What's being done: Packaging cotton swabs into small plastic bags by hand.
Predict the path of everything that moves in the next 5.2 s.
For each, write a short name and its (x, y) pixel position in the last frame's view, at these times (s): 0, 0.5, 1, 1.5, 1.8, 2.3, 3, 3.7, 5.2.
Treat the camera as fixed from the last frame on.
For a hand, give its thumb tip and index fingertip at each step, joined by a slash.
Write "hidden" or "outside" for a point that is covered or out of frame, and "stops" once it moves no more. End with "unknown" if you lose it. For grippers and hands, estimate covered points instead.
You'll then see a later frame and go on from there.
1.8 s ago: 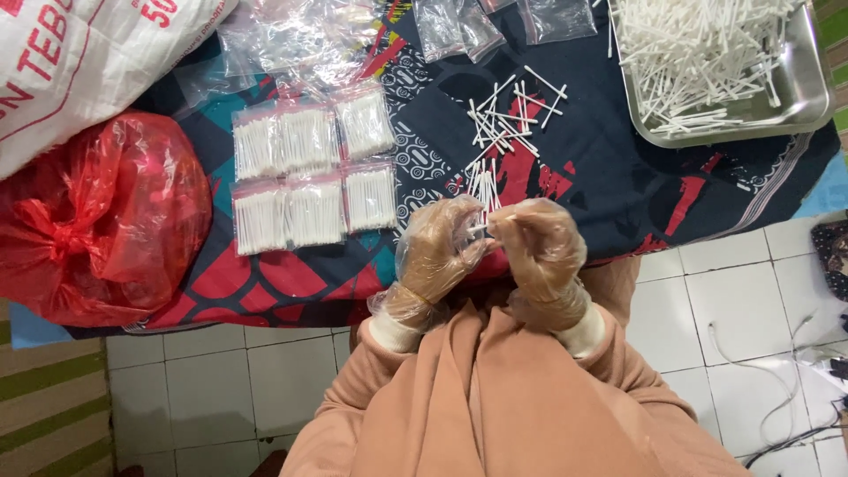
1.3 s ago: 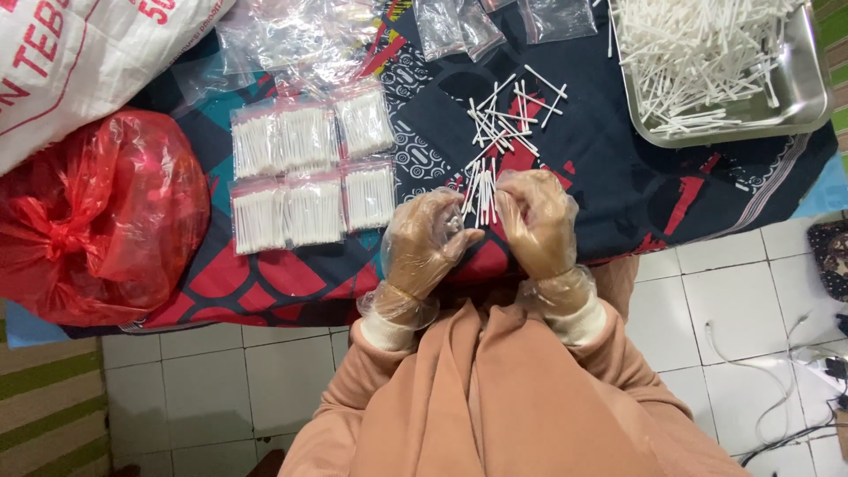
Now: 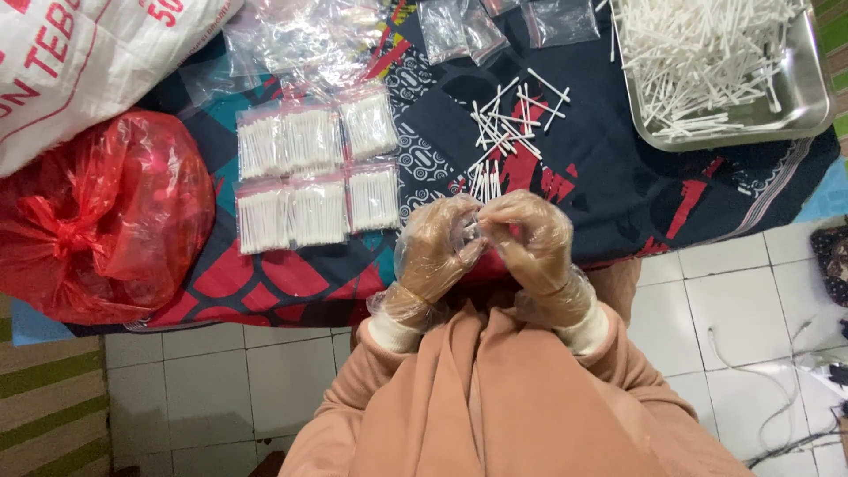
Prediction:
small clear zip bag for cotton swabs: (466, 231) (451, 224) (451, 223) (461, 228) (457, 231) (447, 224) (452, 224) (456, 231) (457, 232)
right hand: (476, 222)/(489, 222) (491, 193)/(506, 183) (499, 186)/(499, 186) (497, 210)/(517, 212) (462, 223)/(461, 222) (485, 200)/(496, 178) (516, 185)/(510, 162) (466, 227)/(460, 226) (465, 226)/(473, 229)

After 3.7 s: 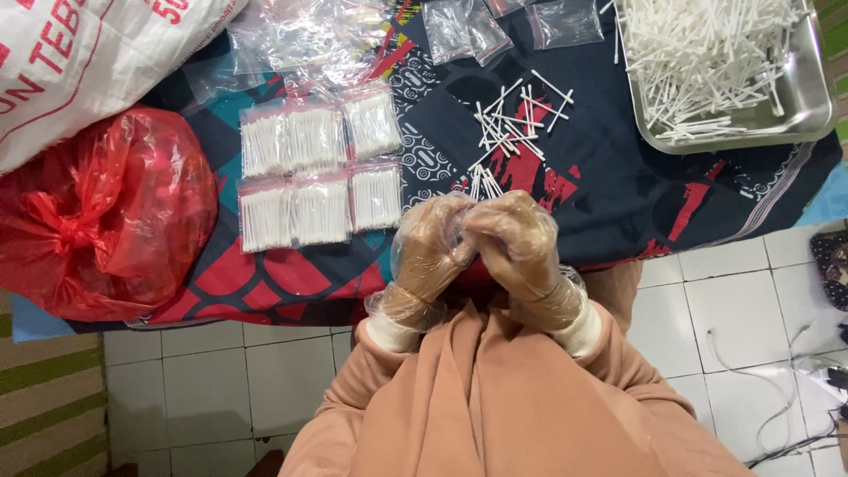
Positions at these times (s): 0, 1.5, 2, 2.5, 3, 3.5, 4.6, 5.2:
white cotton swab: hidden hidden hidden hidden hidden hidden (508, 183) (519, 216)
right hand: (468, 224)/(463, 224) (468, 224)/(476, 226) (494, 191)/(496, 183) (501, 189)/(508, 190) (528, 170)/(555, 128) (467, 219)/(477, 216) (511, 190)/(509, 180) (517, 209)/(524, 211)

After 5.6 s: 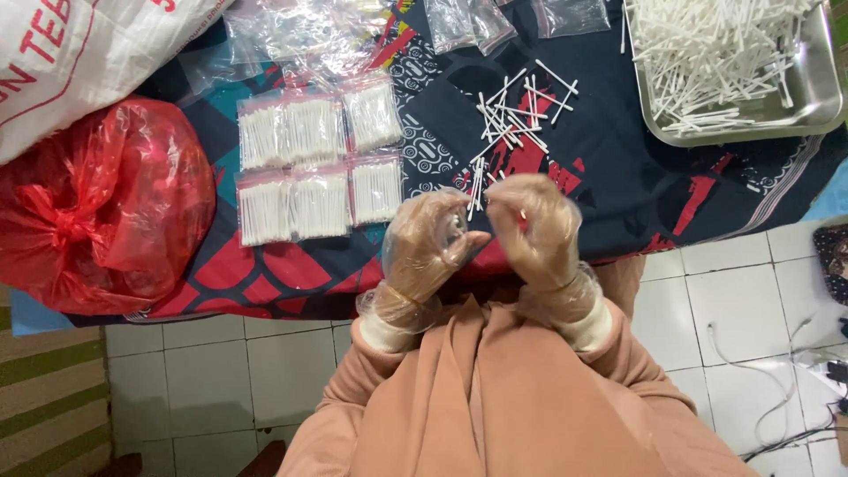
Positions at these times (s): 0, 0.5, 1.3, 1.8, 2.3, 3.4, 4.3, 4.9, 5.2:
small clear zip bag for cotton swabs: (453, 225) (429, 218) (467, 223) (428, 209) (444, 215) (435, 204) (446, 206) stops
left hand: (493, 235)/(471, 201) (470, 218)/(446, 192) (497, 228)/(481, 200) (467, 211)/(443, 187) (486, 218)/(461, 191) (475, 211)/(448, 183) (486, 211)/(460, 183) (492, 218)/(468, 191) (490, 216)/(465, 190)
right hand: (490, 202)/(488, 197) (504, 189)/(513, 185) (480, 210)/(493, 213) (494, 193)/(506, 174) (505, 185)/(501, 175) (474, 182)/(488, 168) (524, 152)/(521, 142) (486, 174)/(485, 176) (489, 186)/(497, 182)

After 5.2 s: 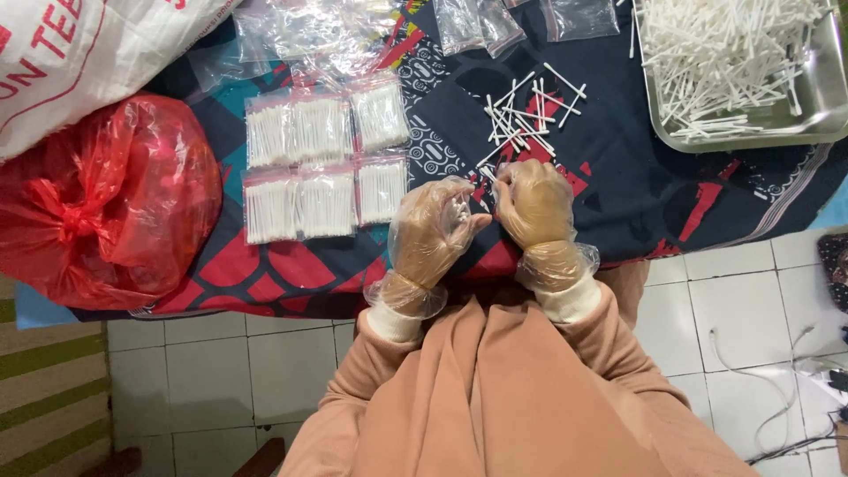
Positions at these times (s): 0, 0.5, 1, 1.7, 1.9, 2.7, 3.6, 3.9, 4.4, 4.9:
small clear zip bag for cotton swabs: (457, 211) (461, 212) (465, 222) (487, 210) (498, 190) (503, 212) (504, 204) (503, 206) (501, 214) (498, 213)
left hand: (498, 216)/(473, 190) (500, 218)/(476, 190) (500, 210)/(480, 191) (522, 238)/(498, 189) (506, 217)/(485, 208) (498, 219)/(500, 223) (494, 205)/(488, 211) (500, 222)/(494, 219) (491, 221)/(493, 217) (490, 221)/(493, 215)
right hand: (495, 187)/(503, 182) (541, 155)/(550, 134) (469, 214)/(466, 214) (487, 235)/(483, 231) (493, 217)/(506, 207) (503, 232)/(514, 218) (508, 210)/(519, 212) (494, 213)/(509, 210) (487, 215)/(495, 199) (478, 216)/(495, 214)

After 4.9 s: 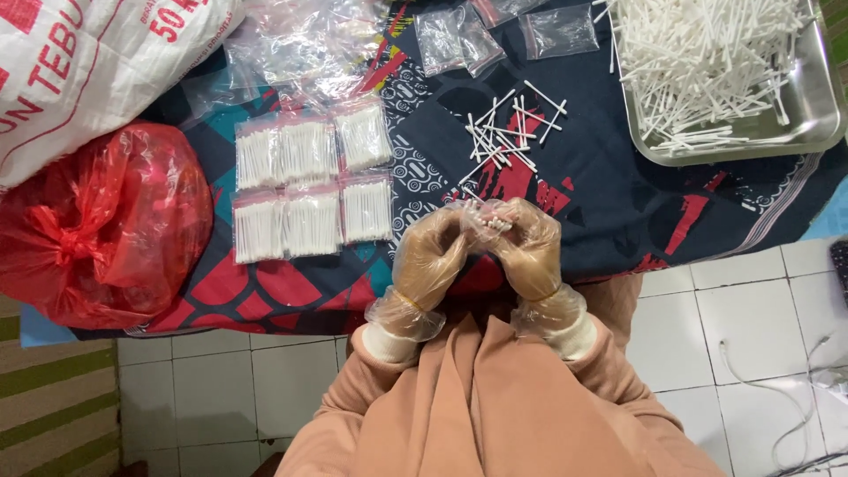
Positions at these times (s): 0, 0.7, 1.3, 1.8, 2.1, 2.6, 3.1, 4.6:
small clear zip bag for cotton swabs: (486, 225) (487, 252) (482, 257) (475, 257) (477, 251) (467, 248) (465, 249) (476, 239)
left hand: (478, 233)/(481, 228) (488, 252)/(492, 248) (478, 236)/(483, 237) (474, 237)/(480, 240) (473, 233)/(480, 233) (469, 223)/(474, 226) (474, 223)/(476, 223) (489, 223)/(486, 225)
right hand: (468, 229)/(484, 226) (484, 230)/(488, 217) (481, 235)/(482, 223) (475, 235)/(472, 225) (482, 235)/(478, 223) (479, 236)/(478, 224) (475, 241)/(471, 232) (486, 224)/(488, 228)

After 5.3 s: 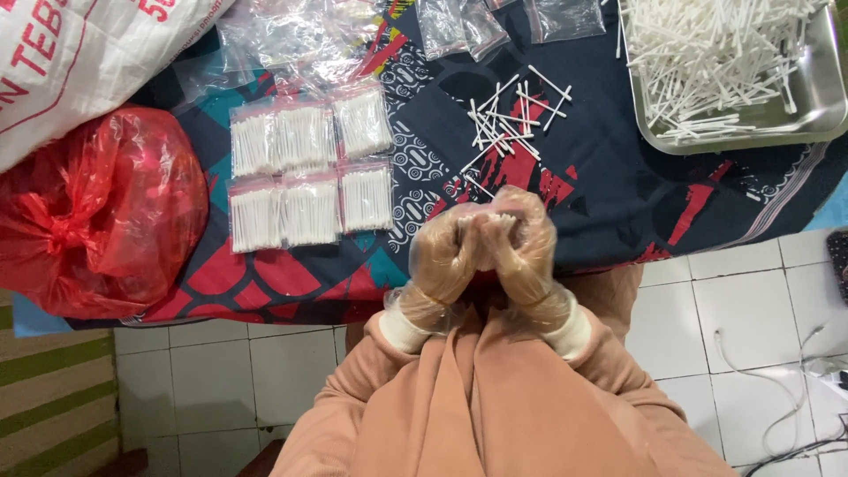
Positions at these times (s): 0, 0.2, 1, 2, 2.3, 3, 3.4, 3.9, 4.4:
small clear zip bag for cotton swabs: (488, 233) (479, 220) (473, 219) (472, 219) (462, 213) (350, 183) (349, 189) (353, 181) (353, 181)
left hand: (492, 213)/(492, 221) (480, 211)/(481, 223) (440, 197)/(420, 202) (367, 203)/(367, 190) (390, 198)/(378, 186) (329, 194)/(324, 188) (331, 197)/(327, 183) (455, 189)/(452, 176) (485, 185)/(464, 188)
right hand: (480, 216)/(491, 215) (467, 214)/(480, 225) (474, 198)/(477, 209) (482, 200)/(483, 206) (460, 197)/(470, 195) (360, 177)/(373, 157) (356, 183)/(367, 137) (493, 192)/(506, 175) (489, 199)/(494, 197)

